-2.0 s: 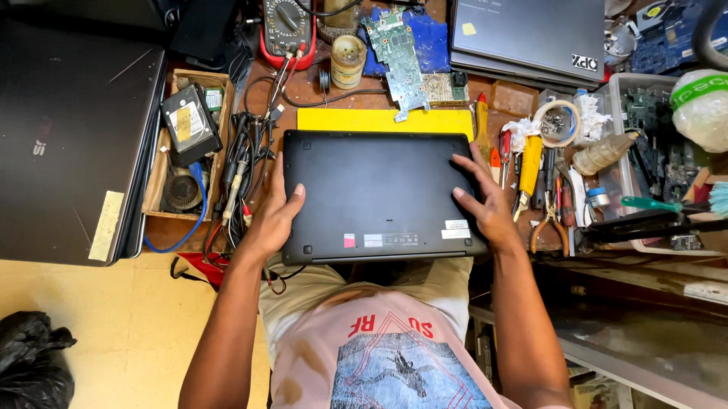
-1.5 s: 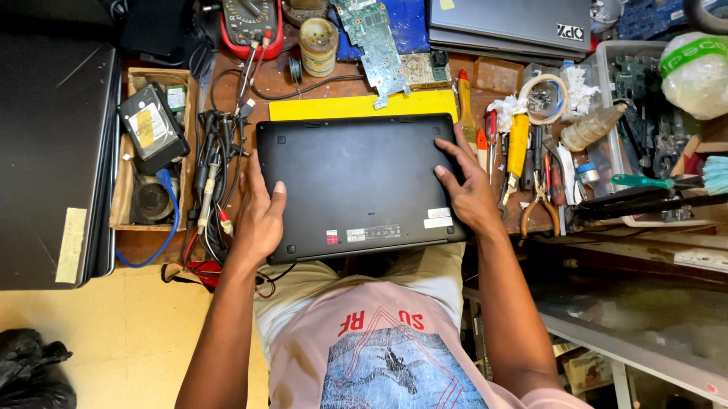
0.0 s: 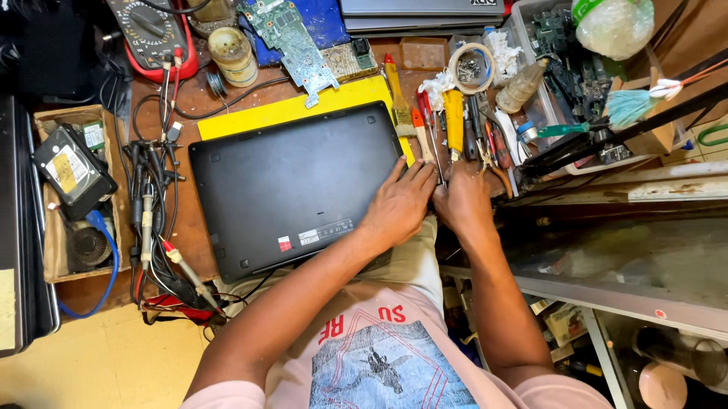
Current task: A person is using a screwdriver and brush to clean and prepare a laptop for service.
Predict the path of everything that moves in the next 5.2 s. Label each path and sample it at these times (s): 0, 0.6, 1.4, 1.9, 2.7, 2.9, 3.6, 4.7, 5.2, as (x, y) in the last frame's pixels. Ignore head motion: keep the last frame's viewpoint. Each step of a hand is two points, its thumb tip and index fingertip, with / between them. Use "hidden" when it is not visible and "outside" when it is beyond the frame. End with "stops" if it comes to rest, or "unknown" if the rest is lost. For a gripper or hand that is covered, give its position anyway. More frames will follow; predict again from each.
red-handled screwdriver: (430, 128) (436, 126) (436, 149) (435, 161) (430, 182) (432, 182) (420, 192) (356, 201) (383, 213)
left hand: (419, 205)/(437, 173) (423, 207)/(436, 176) (365, 201)/(365, 182) (361, 197)/(362, 188) (329, 190)/(335, 192) (331, 191)/(335, 191) (328, 208)/(330, 195) (342, 235)/(369, 224) (384, 232)/(384, 210)
right hand: (444, 185)/(449, 179) (459, 171)/(454, 173) (409, 168)/(406, 162) (409, 172)/(407, 167) (406, 184)/(406, 180) (407, 184)/(407, 180) (386, 207)/(388, 217) (390, 222)/(402, 208) (374, 227)/(398, 196)

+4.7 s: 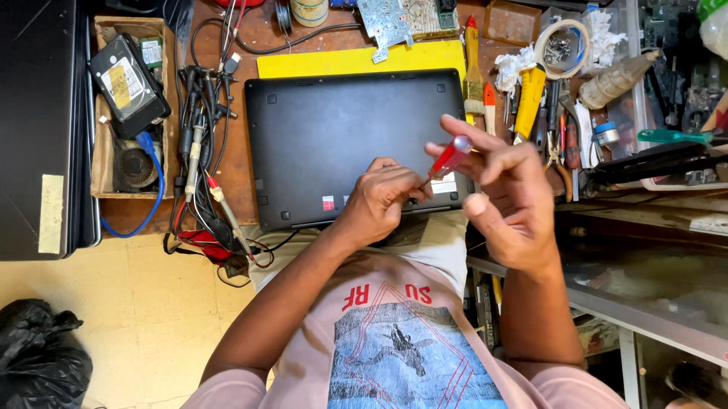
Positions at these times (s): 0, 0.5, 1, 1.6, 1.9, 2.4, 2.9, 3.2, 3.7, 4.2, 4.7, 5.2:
red-handled screwdriver: (440, 167) (455, 187) (451, 190) (472, 193) (488, 176) (451, 139) (448, 141) (448, 146) (450, 147) (450, 144) (440, 146) (454, 156)
left hand: (390, 203)/(424, 196) (442, 208)/(446, 184) (438, 197)/(440, 203) (434, 193)/(437, 214) (445, 212)/(445, 165) (380, 165)/(389, 155) (383, 167)/(379, 148) (382, 169)/(373, 152) (381, 165)/(375, 164) (349, 152)/(347, 160) (335, 153)/(340, 162) (337, 169)/(337, 173)
right hand: (473, 198)/(487, 185) (440, 200)/(473, 172) (451, 201)/(442, 156) (456, 192)/(467, 178) (504, 173)/(508, 152) (439, 138)/(445, 133) (440, 138)/(447, 139) (440, 142)/(445, 143) (439, 143)/(445, 145) (450, 138)/(452, 143) (432, 142)/(436, 143) (425, 155)/(436, 155)

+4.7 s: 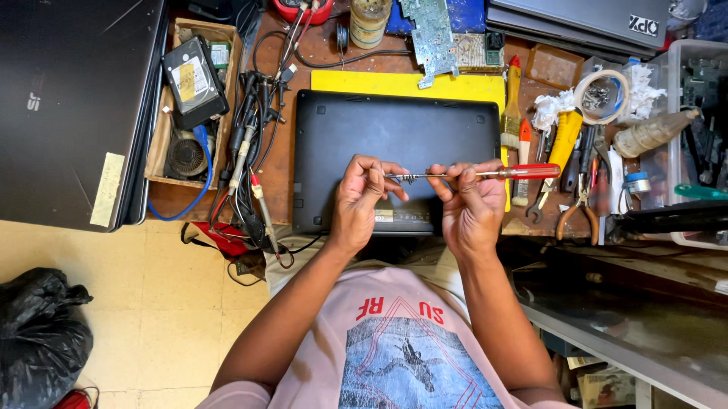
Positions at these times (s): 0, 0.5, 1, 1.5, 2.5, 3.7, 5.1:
red-handled screwdriver: (478, 174) (494, 185) (421, 204) (392, 210) (369, 216) (372, 223) (372, 227)
left hand: (379, 168)/(381, 177) (379, 183)/(378, 186) (338, 198)/(348, 192) (382, 218)/(373, 211) (355, 216)/(370, 230) (367, 221)/(375, 228) (361, 221)/(382, 216)
right hand: (471, 169)/(474, 170) (465, 180)/(476, 182) (389, 209)/(402, 208) (365, 221)/(380, 218) (371, 227)/(356, 190) (359, 247)/(349, 191) (354, 235)/(365, 217)

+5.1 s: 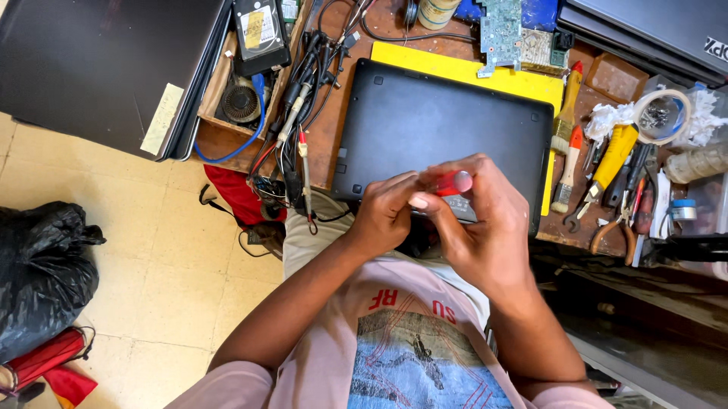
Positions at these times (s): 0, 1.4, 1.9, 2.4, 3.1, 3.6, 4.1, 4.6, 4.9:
red-handled screwdriver: (438, 187) (488, 135) (492, 138) (497, 143) (494, 146) (496, 144) (484, 148) (364, 157) (363, 158)
left hand: (411, 191)/(434, 190) (418, 163)/(417, 145) (417, 157)/(420, 156) (405, 150)/(405, 159) (400, 146)/(406, 159) (400, 145)/(406, 158) (356, 149)/(372, 140) (307, 187)/(318, 181) (321, 187)/(325, 175)
right hand: (419, 192)/(431, 178) (460, 139)/(461, 136) (458, 144)/(459, 140) (468, 141)/(470, 138) (468, 145)/(470, 142) (468, 145)/(469, 143) (431, 153)/(437, 151) (339, 181)/(340, 183) (334, 181)/(336, 185)

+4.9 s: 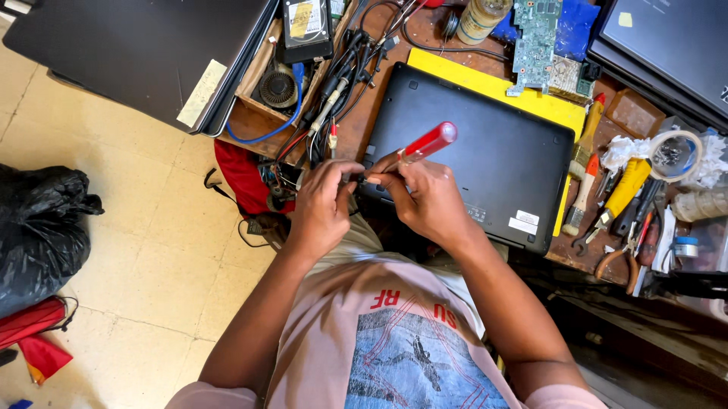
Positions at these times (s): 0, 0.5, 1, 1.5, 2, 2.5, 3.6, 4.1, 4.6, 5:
red-handled screwdriver: (406, 156) (441, 148) (454, 140) (449, 50) (435, 35) (429, 23) (431, 28) (479, 41) (544, 155) (561, 164)
left hand: (354, 180)/(361, 169) (365, 184)/(361, 183) (366, 181)/(365, 171) (371, 140)/(376, 120) (398, 89)/(400, 65) (375, 98)/(420, 80) (393, 73)/(405, 79) (416, 106)/(411, 72) (489, 161)/(492, 135) (501, 167)/(502, 145)
right hand: (374, 174)/(376, 179) (387, 168)/(389, 171) (391, 156)/(398, 157) (409, 75)/(415, 82) (397, 72)/(421, 83) (421, 25)/outside (416, 30)/(419, 5) (461, 27)/(483, 29) (515, 151)/(516, 149) (532, 157)/(535, 155)

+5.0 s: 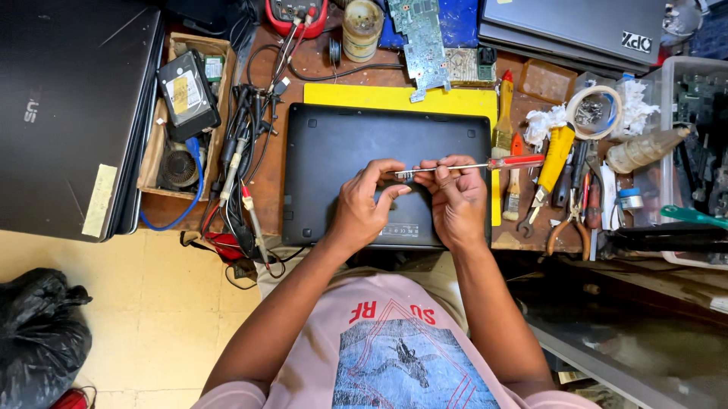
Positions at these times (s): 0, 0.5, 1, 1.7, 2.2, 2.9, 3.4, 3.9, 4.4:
red-handled screwdriver: (470, 166) (472, 168) (471, 170) (494, 178) (604, 167) (553, 136) (566, 124) (567, 113) (555, 133)
left hand: (409, 188)/(403, 168) (411, 183)/(410, 170) (387, 171)/(388, 171) (409, 161)/(407, 159) (465, 170)/(459, 154) (458, 183)/(459, 166) stops
right hand: (441, 166)/(444, 163) (441, 169)/(445, 165) (443, 166)/(443, 163) (466, 172)/(470, 170) (545, 154)/(541, 156) (506, 146)/(517, 160) (514, 137)/(522, 150) (524, 129)/(527, 111) (523, 139)/(518, 118)

